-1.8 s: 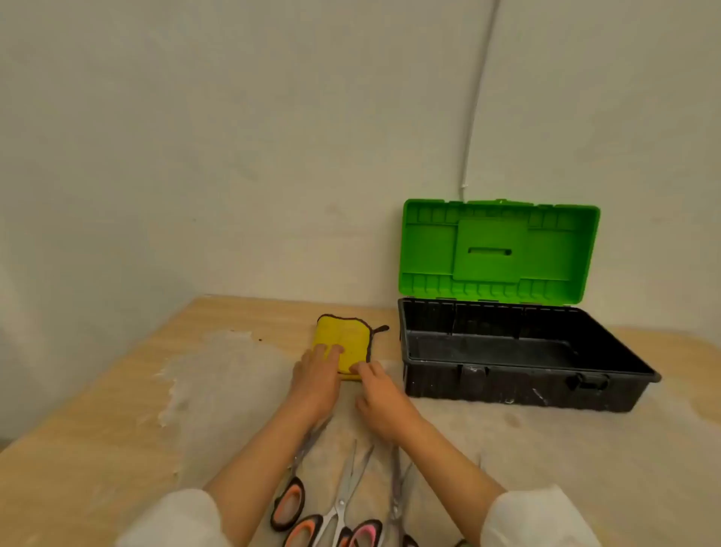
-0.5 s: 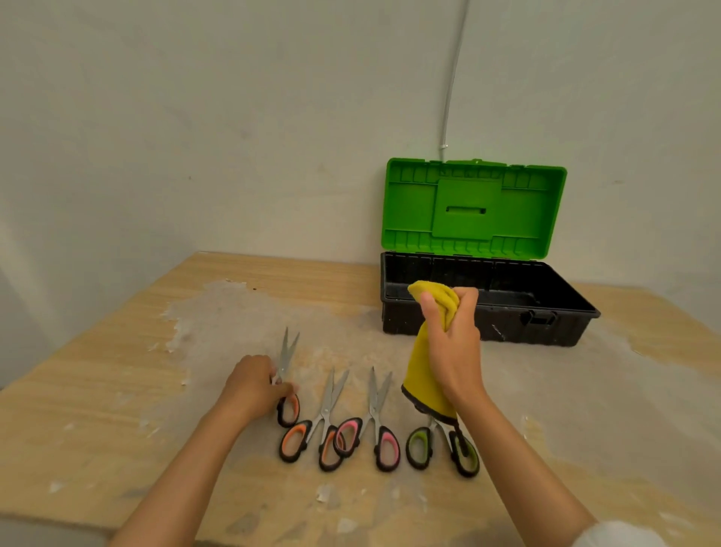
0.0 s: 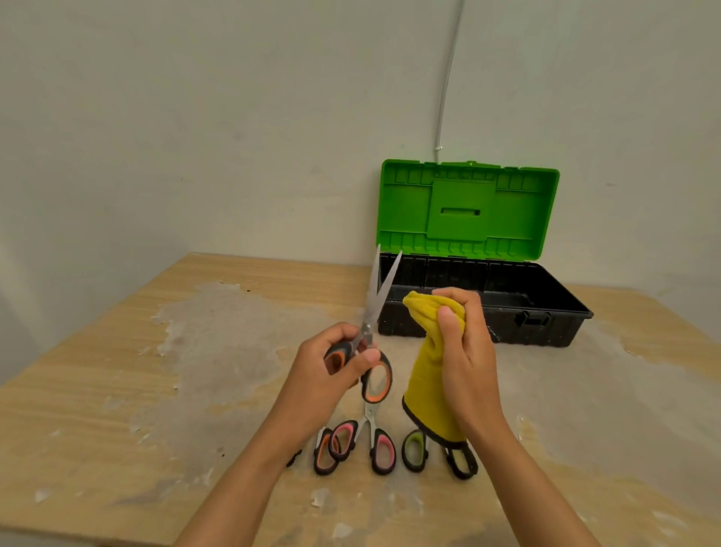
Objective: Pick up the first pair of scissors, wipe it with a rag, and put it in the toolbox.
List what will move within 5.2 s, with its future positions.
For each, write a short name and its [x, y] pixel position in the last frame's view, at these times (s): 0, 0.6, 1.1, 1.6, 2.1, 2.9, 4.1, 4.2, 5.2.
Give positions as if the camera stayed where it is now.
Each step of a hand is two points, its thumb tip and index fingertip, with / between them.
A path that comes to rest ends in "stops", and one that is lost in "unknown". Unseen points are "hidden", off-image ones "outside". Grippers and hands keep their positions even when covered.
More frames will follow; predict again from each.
yellow rag with black trim: [433, 370] [447, 399] [438, 342] [442, 312] [465, 322] [433, 275] [438, 281] [451, 273] [428, 395]
scissors with orange and black handles: [366, 332] [396, 323] [395, 332] [393, 331] [388, 330] [396, 340] [405, 343] [400, 340] [384, 320]
left hand: [380, 350]/[379, 348] [413, 338]/[408, 338] [407, 336]/[403, 344] [406, 340]/[398, 350] [398, 335]/[392, 339] [407, 352]/[392, 348] [418, 355]/[397, 359] [414, 349]/[403, 354] [377, 314]/[402, 346]
right hand: [446, 306]/[433, 297] [414, 351]/[414, 325] [423, 336]/[418, 316] [421, 303]/[425, 289] [443, 277]/[445, 267] [414, 270]/[418, 256] [417, 276]/[419, 260] [431, 258]/[433, 245] [401, 320]/[405, 314]

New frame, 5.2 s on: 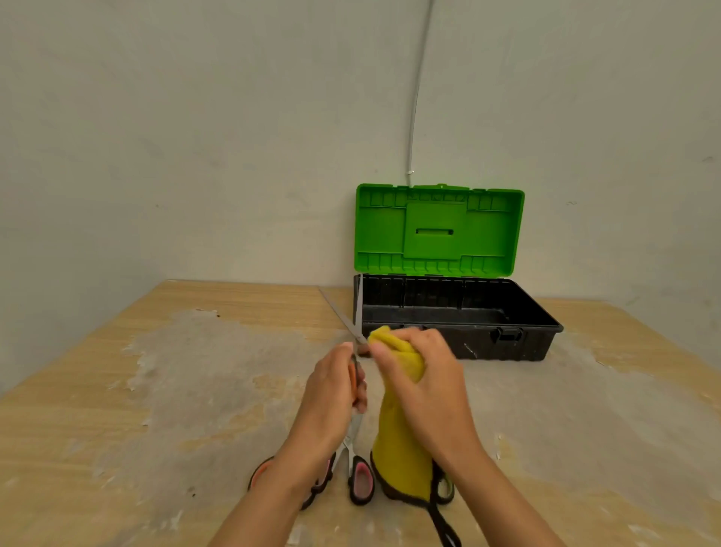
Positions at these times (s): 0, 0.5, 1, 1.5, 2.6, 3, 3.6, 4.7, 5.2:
yellow rag with black trim: [400, 420] [406, 423] [424, 419] [427, 369] [422, 345] [372, 390] [371, 393] [406, 396] [395, 402]
scissors with orange and black handles: [358, 344] [385, 334] [383, 346] [371, 343] [362, 356] [366, 344] [369, 350] [375, 347] [361, 337]
left hand: [349, 339]/[376, 369] [369, 340]/[387, 338] [389, 348]/[376, 350] [382, 351]/[371, 361] [375, 360]/[351, 373] [380, 348]/[358, 365] [383, 358]/[357, 372] [379, 346]/[349, 302] [359, 343]/[367, 365]
right hand: [371, 345]/[376, 338] [386, 361]/[382, 355] [402, 377]/[380, 355] [423, 335]/[421, 317] [428, 294]/[424, 293] [399, 336]/[368, 328] [378, 333]/[364, 335] [372, 337]/[383, 352] [402, 326]/[379, 335]

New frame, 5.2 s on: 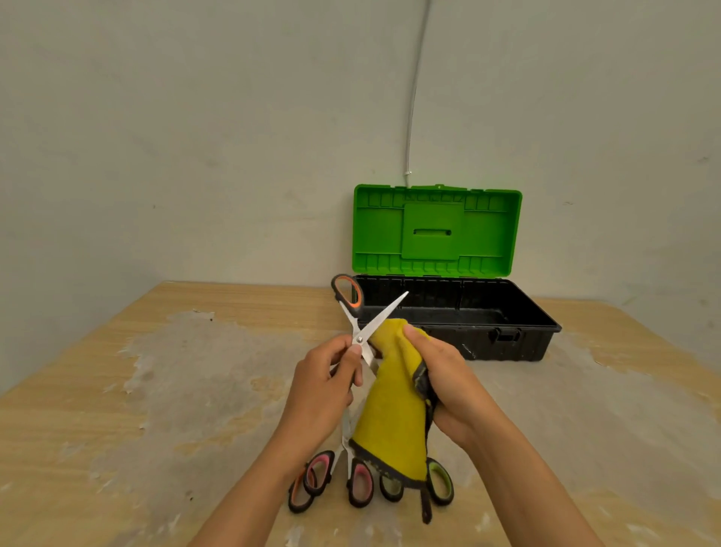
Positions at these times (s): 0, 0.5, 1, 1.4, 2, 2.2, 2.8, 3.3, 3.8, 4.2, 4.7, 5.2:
yellow rag with black trim: [394, 404] [409, 362] [386, 352] [392, 366] [423, 384] [430, 390] [421, 382] [387, 352] [398, 368] [409, 362] [404, 335] [391, 359]
scissors with orange and black handles: [359, 338] [368, 334] [363, 334] [365, 334] [372, 347] [370, 355] [376, 360] [367, 350] [373, 358] [375, 364] [374, 355] [374, 356]
left hand: [358, 344]/[365, 367] [368, 339]/[380, 362] [363, 346]/[370, 377] [362, 346]/[367, 380] [362, 359]/[368, 353] [362, 360]/[370, 323] [380, 350]/[380, 368] [362, 342]/[364, 362] [378, 348]/[371, 367] [387, 363]/[374, 365] [382, 353]/[371, 357] [375, 355]/[381, 364]
right hand: [401, 327]/[378, 337] [402, 308]/[408, 301] [368, 351]/[366, 335] [370, 350]/[374, 340] [429, 296]/[411, 319] [415, 319]/[409, 320] [422, 306]/[417, 305] [365, 345]/[372, 339] [384, 320]/[394, 316] [398, 309]/[407, 305] [385, 319]/[392, 310] [426, 313]/[396, 326]

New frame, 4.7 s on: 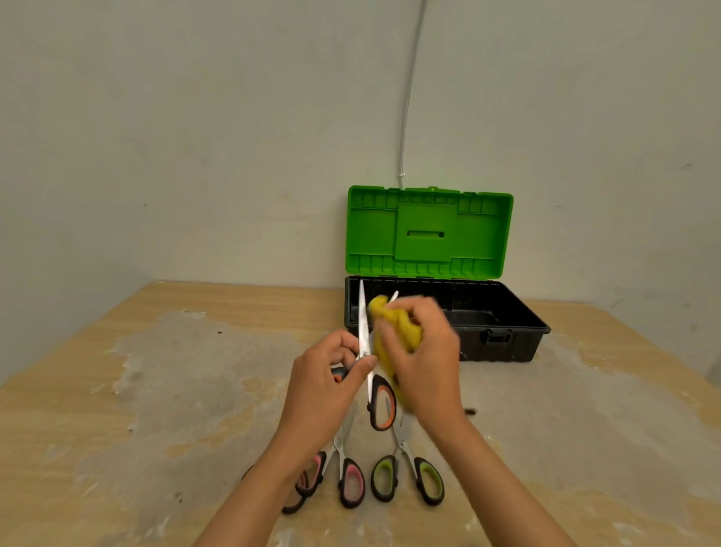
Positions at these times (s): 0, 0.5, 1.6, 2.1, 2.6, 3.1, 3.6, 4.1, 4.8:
yellow rag with black trim: [397, 336] [383, 360] [372, 362] [428, 317] [506, 398] stops
scissors with orange and black handles: [366, 355] [366, 357] [370, 369] [375, 384] [371, 340] [404, 319] [419, 281] [394, 316] hidden
left hand: [374, 354]/[363, 358] [367, 356]/[373, 364] [369, 370]/[382, 362] [382, 381]/[380, 388] [374, 343]/[386, 346] [395, 339]/[402, 354] [405, 296]/[409, 308] [381, 302]/[384, 302] [398, 339]/[392, 328]
right hand: [377, 320]/[385, 311] [418, 314]/[389, 326] [361, 340]/[355, 336] [456, 291]/[452, 302] [435, 363]/[441, 344] [419, 337]/[410, 358] [422, 300]/[412, 312] [403, 318]/[408, 311] [435, 339]/[430, 334]

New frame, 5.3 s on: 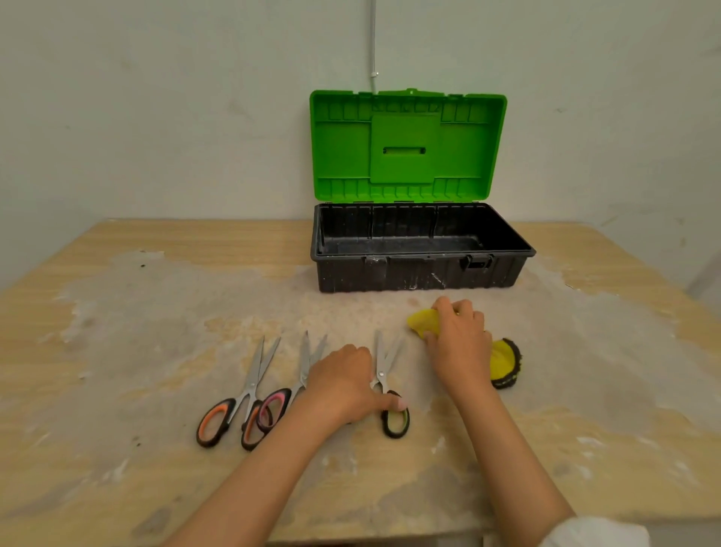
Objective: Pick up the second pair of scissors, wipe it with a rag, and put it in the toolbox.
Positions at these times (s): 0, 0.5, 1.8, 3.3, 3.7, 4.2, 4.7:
yellow rag with black trim: [487, 352] [425, 314] [418, 187] [391, 208] [423, 206] [418, 236] [416, 246]
scissors with green and black handles: [380, 377] [367, 286] [361, 234] [362, 254] [367, 272] [359, 266] [354, 274]
left hand: [407, 400]/[369, 378] [377, 301]/[376, 303] [374, 248]/[365, 263] [373, 262]/[358, 277] [376, 282]/[366, 298] [366, 278]/[362, 291] [366, 281]/[362, 295]
right hand: [428, 327]/[440, 305] [435, 284]/[453, 275] [394, 160]/[410, 156] [358, 190]/[374, 182] [404, 167]/[416, 167] [406, 202]/[418, 194] [415, 197]/[429, 195]

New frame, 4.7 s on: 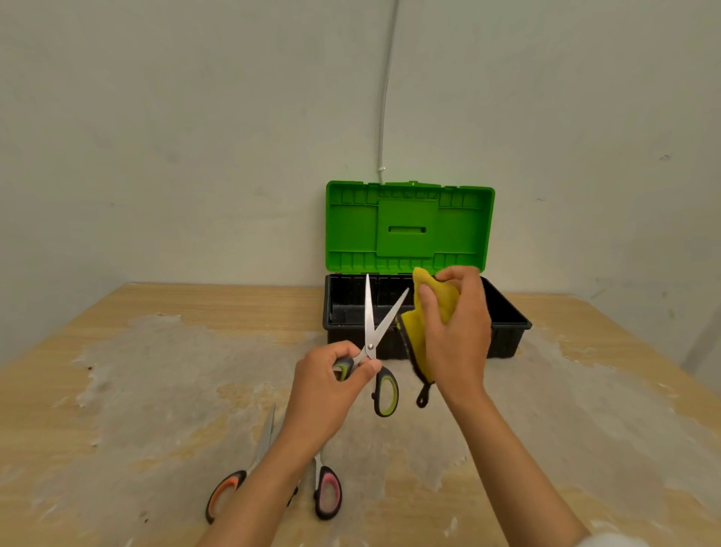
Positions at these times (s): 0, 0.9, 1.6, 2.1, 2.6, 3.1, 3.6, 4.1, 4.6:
yellow rag with black trim: [424, 321] [395, 395] [393, 335] [404, 326] [427, 323] [385, 326] [367, 352] [377, 370] [377, 328]
scissors with green and black handles: [370, 347] [371, 345] [366, 338] [370, 350] [363, 356] [369, 354] [358, 370] [356, 360] [359, 357]
left hand: [380, 354]/[376, 367] [374, 345]/[365, 345] [376, 345]/[355, 366] [383, 354]/[360, 374] [377, 362]/[364, 377] [381, 360]/[355, 380] [371, 375]/[355, 396] [365, 365]/[360, 387] [369, 365]/[350, 383]
right hand: [423, 281]/[435, 279] [370, 365]/[361, 357] [379, 322]/[385, 313] [396, 297]/[401, 291] [431, 284]/[435, 279] [362, 313]/[366, 306] [347, 345]/[350, 339] [384, 336]/[364, 332] [376, 317]/[372, 310]

